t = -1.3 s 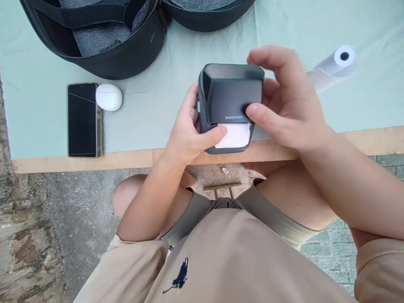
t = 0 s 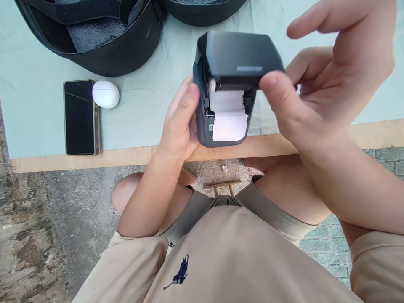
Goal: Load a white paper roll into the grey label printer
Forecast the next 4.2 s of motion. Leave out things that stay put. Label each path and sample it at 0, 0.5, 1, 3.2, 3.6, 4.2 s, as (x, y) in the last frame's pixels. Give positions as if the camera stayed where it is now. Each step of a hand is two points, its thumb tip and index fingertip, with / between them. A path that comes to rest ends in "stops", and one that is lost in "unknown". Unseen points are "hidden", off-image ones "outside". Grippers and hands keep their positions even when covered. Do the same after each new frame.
thin white paper roll with wide black core: (228, 106) (227, 101) (331, 41) (268, 93) stops
thick white paper roll with narrow core: (326, 57) (326, 57) hidden hidden hidden (278, 81)
left hand: (198, 82)/(215, 72) (213, 93)/(218, 75) (209, 91)/(218, 79) (210, 86)/(232, 80) (209, 84)/(237, 84) (209, 82)/(225, 93)
right hand: (264, 78)/(281, 41) (234, 102)/(228, 81) (320, 21)/(300, 29) unknown

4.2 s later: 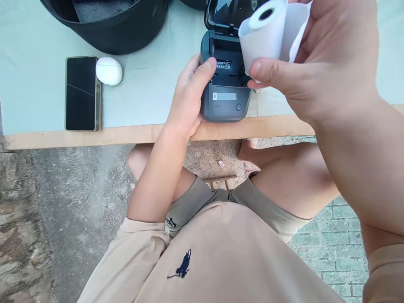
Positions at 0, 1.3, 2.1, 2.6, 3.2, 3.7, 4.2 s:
grey label printer: (226, 77) (215, 68) (220, 72) stops
thick white paper roll with narrow core: (268, 35) (216, 69) (222, 79) (224, 83) (221, 100) stops
left hand: (209, 51)/(223, 64) (211, 63)/(213, 53) (215, 89)/(208, 52) (219, 107)/(187, 35) (191, 62)/(204, 53) (192, 56)/(212, 52) (184, 51)/(211, 56)
right hand: (244, 76)/(283, 25) (220, 98)/(223, 97) (244, 96)/(237, 94) (268, 9)/outside (235, 74)/(224, 39) (232, 80)/(221, 53) (235, 91)/(221, 48)

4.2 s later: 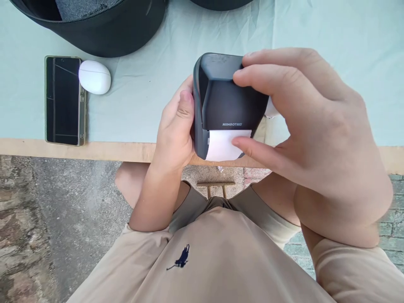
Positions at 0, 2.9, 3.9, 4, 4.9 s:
thin white paper roll with wide black core: (271, 109) (271, 109) (343, 66) (327, 72) (227, 103)
thick white paper roll with narrow core: (226, 145) (341, 70) stops
left hand: (184, 80)/(220, 83) (201, 89)/(224, 81) (205, 88)/(227, 78) (206, 88)/(224, 77) (205, 90)/(222, 82)
right hand: (245, 132)/(234, 79) (307, 106)/(353, 35) (291, 148)/(288, 108) unknown

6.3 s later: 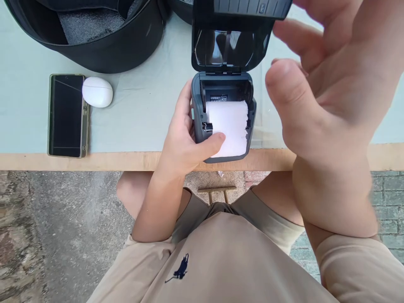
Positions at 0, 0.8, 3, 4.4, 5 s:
thin white paper roll with wide black core: (227, 123) (225, 146) hidden (279, 114) (279, 114)
thick white paper roll with narrow core: (325, 79) (325, 79) (325, 79) hidden (222, 103)
left hand: (226, 134)/(214, 79) (218, 113)/(218, 88) (207, 99)/(221, 80) (203, 104)/(218, 82) (207, 103)/(221, 84)

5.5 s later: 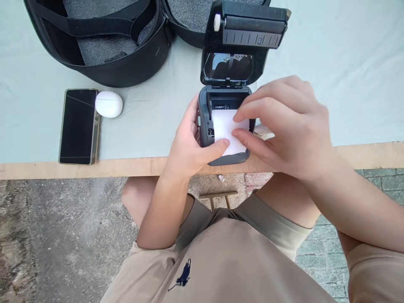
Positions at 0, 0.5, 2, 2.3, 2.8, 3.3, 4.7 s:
thick white paper roll with narrow core: (229, 128) (232, 131) (229, 156) (231, 155) (228, 156) (230, 124) (344, 77)
left hand: (232, 141)/(220, 98) (230, 142)/(216, 92) (219, 121)/(222, 99) (196, 108)/(223, 107) (200, 105)/(219, 95) (211, 112)/(220, 89) (212, 108)/(226, 97)

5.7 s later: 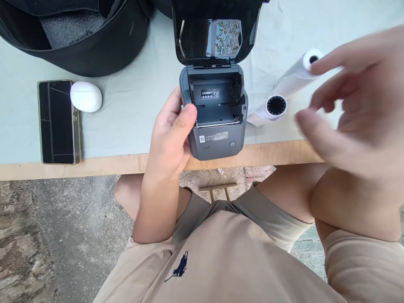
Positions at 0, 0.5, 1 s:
thin white paper roll with wide black core: (270, 109) (297, 97) (236, 86)
right hand: (276, 124)/(284, 83) (307, 90)/(299, 45) (241, 117)/(228, 34)

